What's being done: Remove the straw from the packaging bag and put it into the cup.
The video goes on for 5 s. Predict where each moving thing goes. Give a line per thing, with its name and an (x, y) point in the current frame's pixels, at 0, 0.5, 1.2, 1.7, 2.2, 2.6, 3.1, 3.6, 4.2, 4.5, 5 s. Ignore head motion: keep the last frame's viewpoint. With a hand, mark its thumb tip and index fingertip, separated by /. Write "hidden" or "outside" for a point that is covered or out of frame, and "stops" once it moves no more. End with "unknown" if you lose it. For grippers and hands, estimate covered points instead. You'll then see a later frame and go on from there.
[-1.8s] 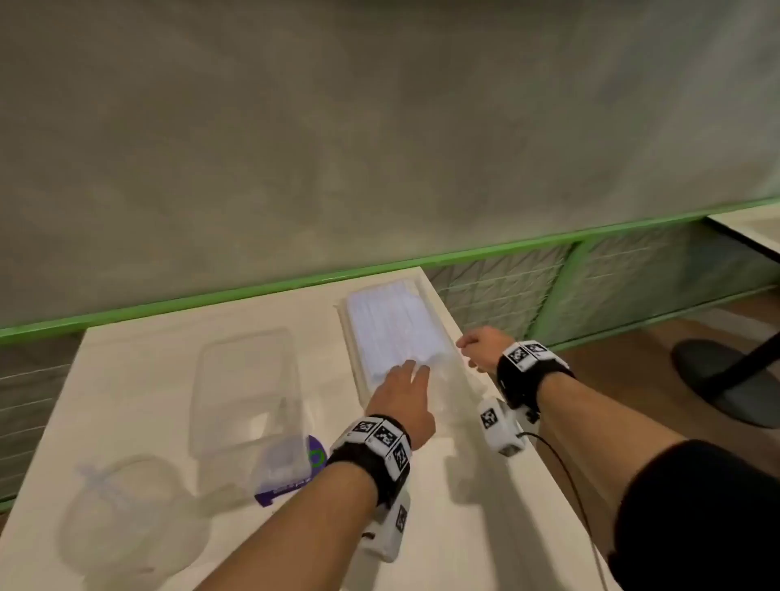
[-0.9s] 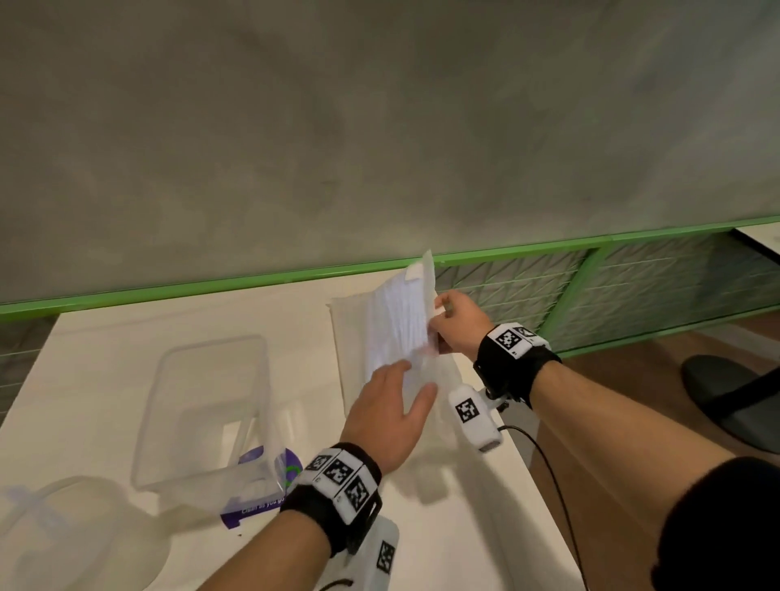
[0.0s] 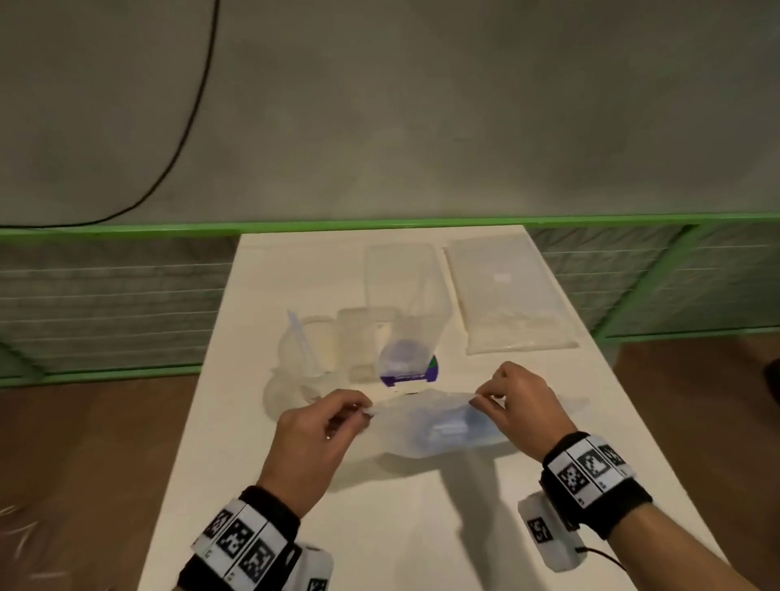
clear plastic bag of straws: (436, 424) (477, 430) (415, 413) (410, 432) (416, 439) (412, 452) (403, 425) (416, 446) (402, 426) (386, 452) (403, 434)
left hand: (363, 419)/(374, 417) (344, 424)/(350, 423) (281, 405)/(283, 409) (341, 425)/(350, 430) (333, 440)/(324, 446) (332, 475)/(337, 401) (304, 479)/(323, 393) (337, 475)/(346, 439) (302, 473)/(311, 414) (286, 493)/(301, 420) (308, 492)/(314, 412)
right hand: (472, 398)/(475, 399) (350, 419)/(354, 420) (521, 372)/(522, 374) (466, 392)/(478, 405) (501, 423)/(464, 401) (498, 439)/(453, 385) (493, 421)/(453, 365) (490, 416)/(475, 408) (490, 418)/(456, 381) (469, 433)/(437, 391) (346, 475)/(329, 436)

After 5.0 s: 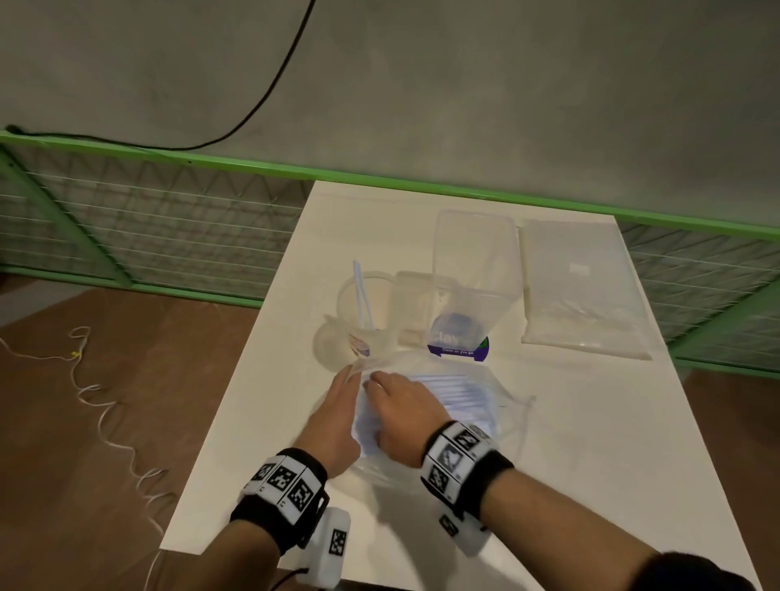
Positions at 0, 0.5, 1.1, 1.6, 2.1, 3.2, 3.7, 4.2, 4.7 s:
clear plastic bag of straws: (446, 405) (439, 403) (435, 406) (417, 413) (413, 414) (454, 408) (443, 415) (444, 417) (429, 423)
bunch of wrapped straws: hidden hidden (403, 400) (456, 355) (443, 297) (362, 298) stops
left hand: (346, 435)/(363, 364) (336, 434)/(362, 357) (330, 431)/(356, 356) (332, 425)/(362, 348) (333, 423)/(367, 349) (353, 426)/(378, 355) (344, 428)/(374, 355) stops
right hand: (384, 429)/(373, 389) (387, 402)/(383, 398) (383, 398)/(385, 378) (443, 301)/(442, 343) (411, 287)/(422, 300) (397, 436)/(390, 367) (399, 402)/(399, 394) (404, 408)/(410, 397) (393, 402)/(412, 398)

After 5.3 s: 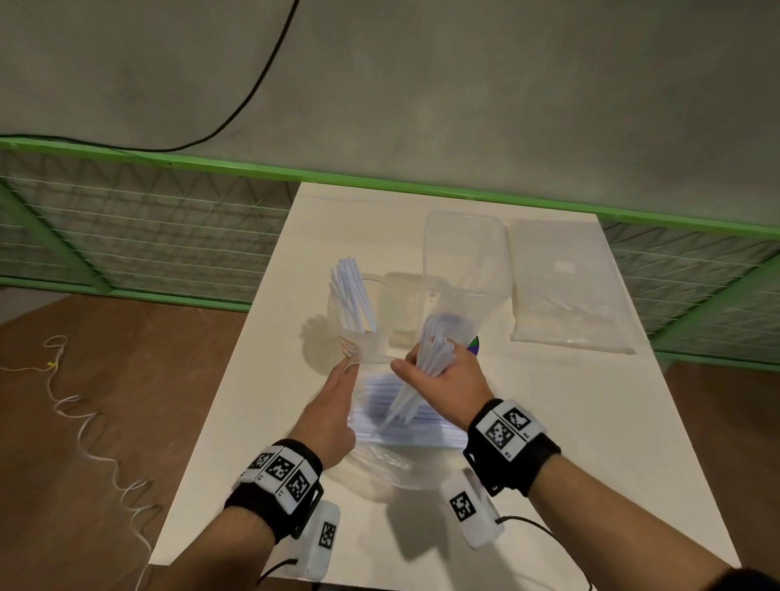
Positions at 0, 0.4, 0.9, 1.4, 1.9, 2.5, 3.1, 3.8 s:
clear plastic bag of straws: (417, 424) (415, 422) (419, 416) (420, 428) (438, 416) (435, 410) (434, 409) (428, 407)
bunch of wrapped straws: (420, 375) (432, 369) (381, 244) hidden hidden hidden hidden hidden
left hand: (337, 426)/(360, 352) (335, 425)/(358, 353) (334, 424)/(358, 351) (343, 425)/(363, 353) (347, 440)/(370, 364) (344, 438)/(363, 360) (343, 437)/(359, 357) (334, 437)/(357, 359)
right hand: (397, 364)/(414, 371) (414, 368)/(424, 372) (357, 241)/(371, 237) (396, 390)/(377, 394) (414, 442)/(401, 426) (412, 440)/(401, 424) (398, 431)/(392, 415) (387, 435)/(390, 416)

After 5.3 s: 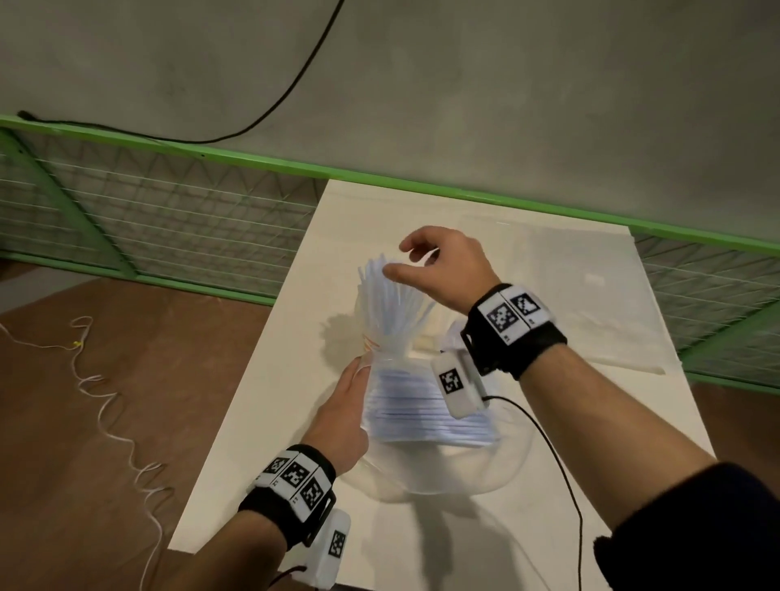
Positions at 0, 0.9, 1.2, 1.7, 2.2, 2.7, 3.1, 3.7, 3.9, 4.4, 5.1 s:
clear plastic bag of straws: (433, 420) (428, 425) (426, 423) (428, 417) (429, 417) (467, 414) (473, 421) (474, 418) (474, 418) (469, 416) (450, 418)
bunch of wrapped straws: hidden hidden hidden hidden hidden hidden hidden hidden (455, 442) (460, 438) (466, 415)
left hand: (349, 429)/(372, 353) (348, 429)/(369, 354) (349, 427)/(370, 354) (349, 429)/(372, 353) (348, 428)/(372, 355) (375, 429)/(404, 363) (378, 434)/(409, 365) (377, 436)/(406, 368) (378, 436)/(406, 366) (372, 435)/(401, 363) (368, 429)/(394, 358)
right hand: (388, 266)/(403, 253) (338, 293)/(373, 229) (342, 286)/(347, 282) (353, 279)/(364, 278) (365, 249)/(371, 248) (448, 459)/(430, 437) (452, 444)/(438, 426) (449, 435)/(442, 425) (445, 433)/(443, 427) (433, 440)/(432, 423) (446, 411)/(456, 414)

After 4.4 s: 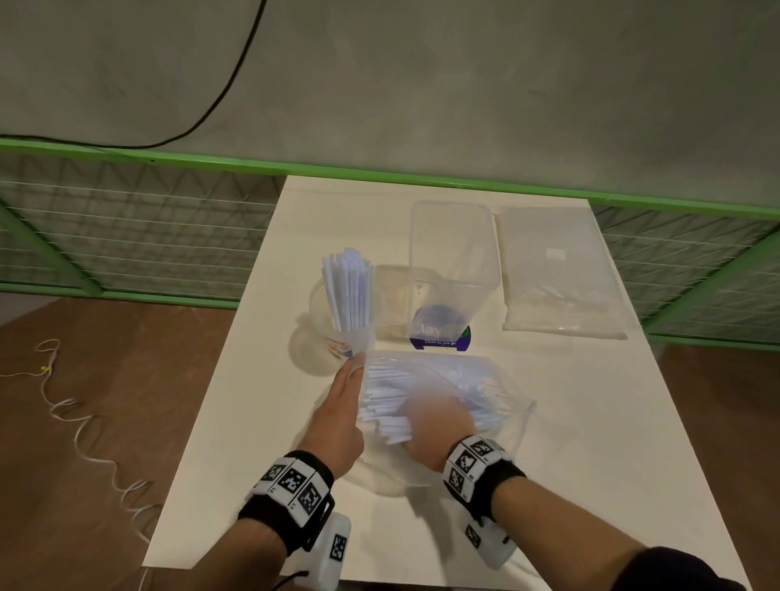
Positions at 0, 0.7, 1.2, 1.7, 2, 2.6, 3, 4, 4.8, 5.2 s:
clear plastic bag of straws: (436, 400) (419, 404) (419, 406) (417, 405) (416, 405) (435, 401) (435, 404) (435, 403) (433, 396) (432, 394)
bunch of wrapped straws: (433, 423) (432, 400) (428, 317) (345, 298) hidden hidden hidden hidden hidden hidden
right hand: (404, 428)/(404, 411) (409, 397)/(421, 400) (404, 310)/(413, 311) (315, 257)/(333, 229) (377, 256)/(353, 252) (428, 424)/(409, 406) (424, 419)/(414, 409) (422, 421)/(412, 415) (421, 416)/(413, 409) (417, 422)/(405, 410)

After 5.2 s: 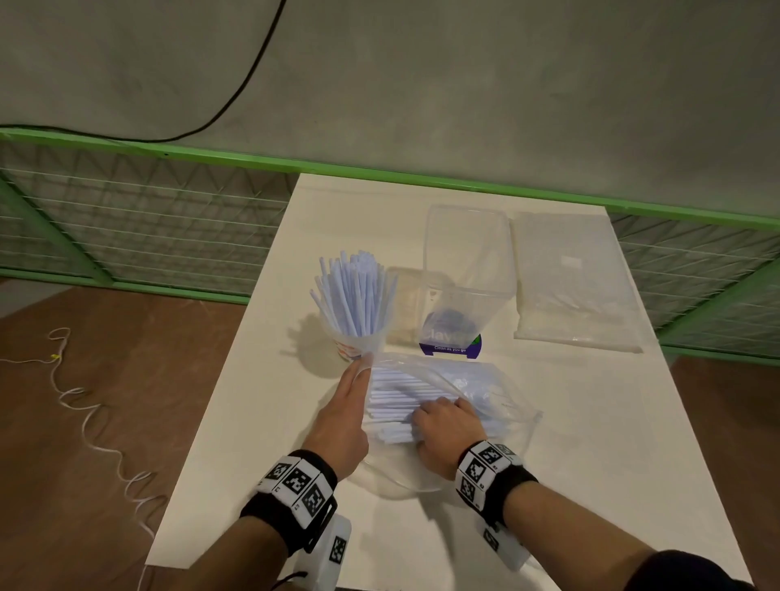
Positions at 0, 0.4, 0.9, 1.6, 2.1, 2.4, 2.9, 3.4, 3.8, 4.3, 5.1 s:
clear plastic bag of straws: (441, 403) (442, 404) (441, 406) (424, 411) (424, 414) (419, 416) (413, 414) (410, 422) (409, 418) stops
bunch of wrapped straws: (436, 430) (437, 430) (436, 431) (440, 418) (443, 365) (390, 228) hidden hidden hidden hidden hidden
left hand: (345, 431)/(370, 354) (346, 430)/(371, 353) (349, 431)/(372, 355) (341, 429)/(363, 356) (336, 435)/(360, 357) (334, 436)/(357, 357) (332, 433)/(351, 356) (331, 434)/(350, 358) (328, 435)/(352, 358) (329, 432)/(350, 357) (332, 429)/(351, 355)
right hand: (425, 430)/(412, 417) (428, 430)/(409, 414) (428, 430)/(419, 421) (412, 415)/(422, 424) (417, 349)/(430, 360) (357, 213)/(378, 225) (325, 298)/(341, 245) (311, 311)/(319, 248) (312, 286)/(315, 279) (317, 283)/(324, 278) (326, 246)/(334, 252)

